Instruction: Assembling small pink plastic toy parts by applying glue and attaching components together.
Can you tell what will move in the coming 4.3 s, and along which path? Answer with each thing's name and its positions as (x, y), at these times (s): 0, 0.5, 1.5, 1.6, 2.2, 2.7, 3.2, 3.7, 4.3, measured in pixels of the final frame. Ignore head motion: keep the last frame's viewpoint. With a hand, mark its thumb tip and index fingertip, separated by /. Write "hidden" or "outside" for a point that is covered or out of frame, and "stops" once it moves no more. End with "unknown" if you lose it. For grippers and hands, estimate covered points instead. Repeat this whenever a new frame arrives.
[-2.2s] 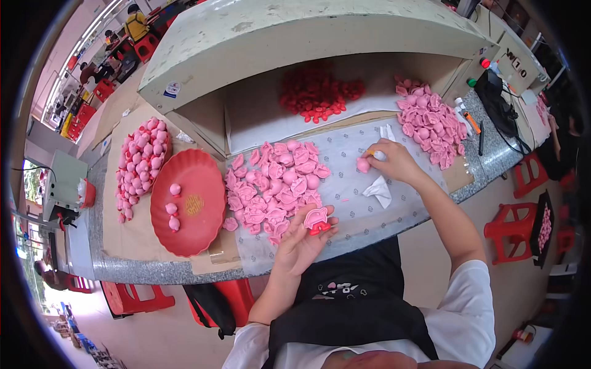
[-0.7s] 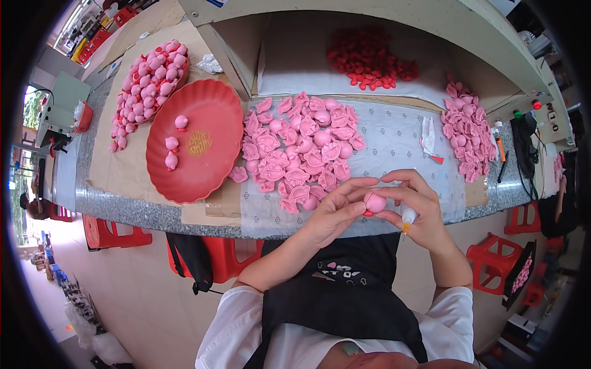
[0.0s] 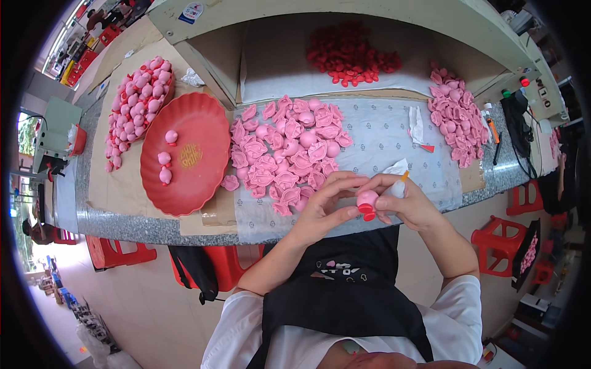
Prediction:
translucent glue bottle with orange nozzle: (399, 187) (387, 197) (388, 225) (390, 225) (391, 221) (396, 214) (392, 219) (388, 220) (385, 225)
pink toy half-shell with red feet: (367, 205) (363, 209) (348, 214) (348, 213) (348, 214) (352, 207) (351, 215) (358, 214) (356, 211)
pink domed toy half-shell: (368, 198) (362, 203) (349, 216) (349, 215) (349, 216) (352, 209) (352, 217) (361, 216) (358, 213)
left hand: (357, 208)/(363, 179) (360, 219)/(370, 196) (336, 219)/(339, 206) (333, 218)/(336, 206) (334, 225)/(335, 213) (358, 226)/(350, 199) (360, 229)/(353, 206) (362, 229)/(364, 203) (357, 223)/(355, 199)
right hand: (374, 206)/(364, 196) (376, 201)/(357, 200) (348, 228)/(359, 210) (350, 228)/(361, 212) (356, 226)/(365, 219) (361, 218)/(369, 211) (361, 226)/(362, 211) (360, 226)/(367, 205) (357, 222)/(366, 203)

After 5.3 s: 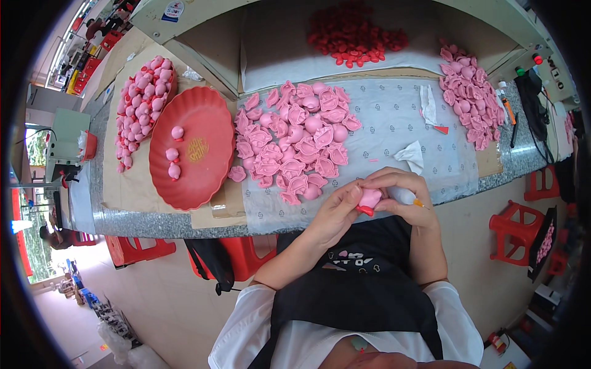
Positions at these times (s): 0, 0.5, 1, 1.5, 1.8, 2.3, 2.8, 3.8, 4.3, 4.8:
translucent glue bottle with orange nozzle: (404, 196) (399, 201) (402, 198) (399, 197) (404, 193) (403, 193) (400, 83) (418, 157) (407, 186) (397, 197)
pink toy half-shell with red feet: (368, 201) (368, 206) (372, 206) (374, 208) (378, 203) (376, 205) (191, 144) (185, 153) stops
pink domed toy half-shell: (370, 196) (369, 202) (374, 201) (374, 203) (378, 197) (377, 198) (193, 142) (184, 152) stops
red plastic toy feet: hidden hidden hidden hidden hidden hidden hidden (395, 145) (380, 176) (376, 184)
left hand: (351, 185)/(376, 184) (360, 191)/(379, 201) (363, 192)/(384, 201) (373, 202)/(387, 198) (362, 189)/(388, 194) (365, 189)/(387, 193) (207, 145)/(193, 133) (310, 181)/(317, 154) (372, 193)/(372, 175) (360, 189)/(362, 174)
right hand: (376, 210)/(369, 187) (373, 212)/(367, 195) (378, 209)/(371, 193) (382, 208)/(370, 195) (389, 214)/(372, 188) (383, 211)/(373, 191) (386, 86)/(382, 70) (397, 159)/(395, 142) (378, 187)/(380, 167) (370, 191)/(374, 174)

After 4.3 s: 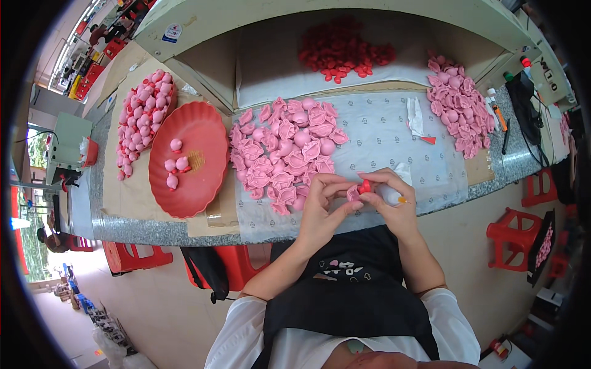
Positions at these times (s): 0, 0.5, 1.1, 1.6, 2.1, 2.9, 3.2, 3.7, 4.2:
translucent glue bottle with orange nozzle: (392, 196) (382, 206) (387, 203) (388, 211) (386, 204) (425, 216) (400, 237) (394, 238) (391, 241)
red plastic toy feet: (365, 186) (361, 194) (364, 194) (368, 206) (365, 209) (350, 213) stops
pink hollow toy half-shell: (353, 193) (351, 193) (351, 199) (361, 208) (356, 206) (354, 201) (355, 203) stops
left hand: (358, 203)/(357, 186) (346, 199)/(348, 186) (353, 203)/(353, 192) (359, 200)/(358, 197) (354, 225)/(354, 194) (334, 201)/(355, 182) (338, 205)/(360, 187) unknown
right hand: (363, 197)/(365, 178) (355, 202)/(360, 185) (358, 206)/(361, 188) (360, 212)/(364, 204) (364, 212)/(362, 200) (418, 231)/(438, 201) (375, 255)/(414, 226) (368, 258)/(402, 230) (363, 259)/(400, 233)

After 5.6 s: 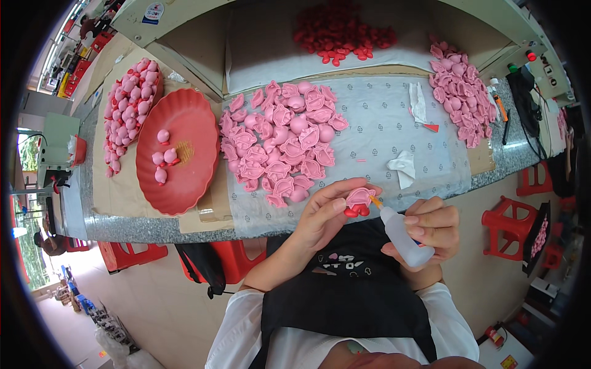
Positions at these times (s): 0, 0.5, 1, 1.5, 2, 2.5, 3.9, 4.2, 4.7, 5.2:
translucent glue bottle with orange nozzle: (404, 236) (410, 232) (412, 231) (404, 236) (408, 235) (413, 234) (412, 235) (413, 244) (400, 244) (399, 245)
right hand: (375, 249)/(413, 233) (379, 244)/(418, 228) (381, 245)/(419, 227) (376, 247)/(413, 232) (378, 250)/(417, 230) (384, 252)/(423, 228) (384, 250)/(424, 228) (388, 263)/(427, 238) (373, 262)/(410, 240) (374, 265)/(413, 241)

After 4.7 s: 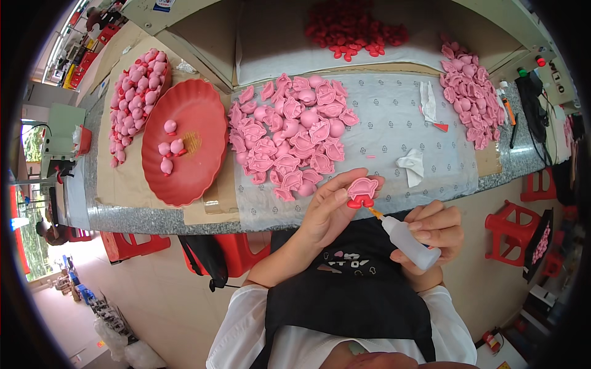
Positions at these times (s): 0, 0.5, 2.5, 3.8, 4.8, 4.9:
translucent glue bottle with orange nozzle: (409, 243) (408, 243) (482, 144) (418, 114) (401, 188) (401, 189)
red plastic toy feet: (361, 201) (363, 203) (334, 178) (334, 183) (358, 199) (359, 200)
pink hollow toy half-shell: (362, 188) (365, 189) (335, 165) (334, 170) (358, 184) (359, 184)
pink domed toy half-shell: hidden hidden hidden (407, 117) (368, 188) (368, 190)
left hand: (343, 194)/(363, 169) (346, 194)/(365, 169) (313, 173)/(335, 152) (310, 176)/(333, 154) (349, 189)/(357, 161) (351, 191)/(359, 162)
right hand: (381, 260)/(419, 239) (381, 263)/(422, 239) (472, 152)/(484, 135) (412, 125)/(405, 106) (371, 206)/(370, 178) (371, 207)/(370, 178)

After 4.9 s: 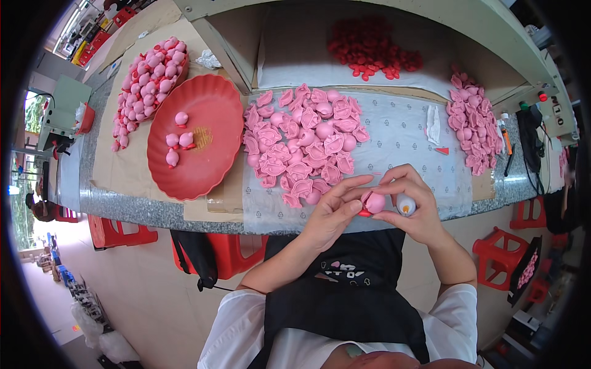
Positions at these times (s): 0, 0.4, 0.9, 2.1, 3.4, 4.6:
translucent glue bottle with orange nozzle: (405, 205) (407, 204) (405, 198) (393, 230) (398, 225) (428, 194)
pink hollow toy half-shell: (366, 197) (369, 199) (373, 200) (370, 212) (358, 213) (358, 197)
pink domed toy half-shell: (375, 203) (377, 203) (377, 202) (371, 215) (358, 216) (359, 198)
left hand: (359, 202)/(367, 176) (363, 204)/(371, 177) (363, 208)/(372, 178) (366, 225)/(368, 206) (341, 218)/(343, 207) (346, 194)/(367, 191)
right hand: (376, 219)/(378, 192) (379, 221)/(380, 190) (381, 219)/(377, 194) (364, 224)/(377, 203) (366, 228)/(374, 218) (417, 192)/(416, 180)

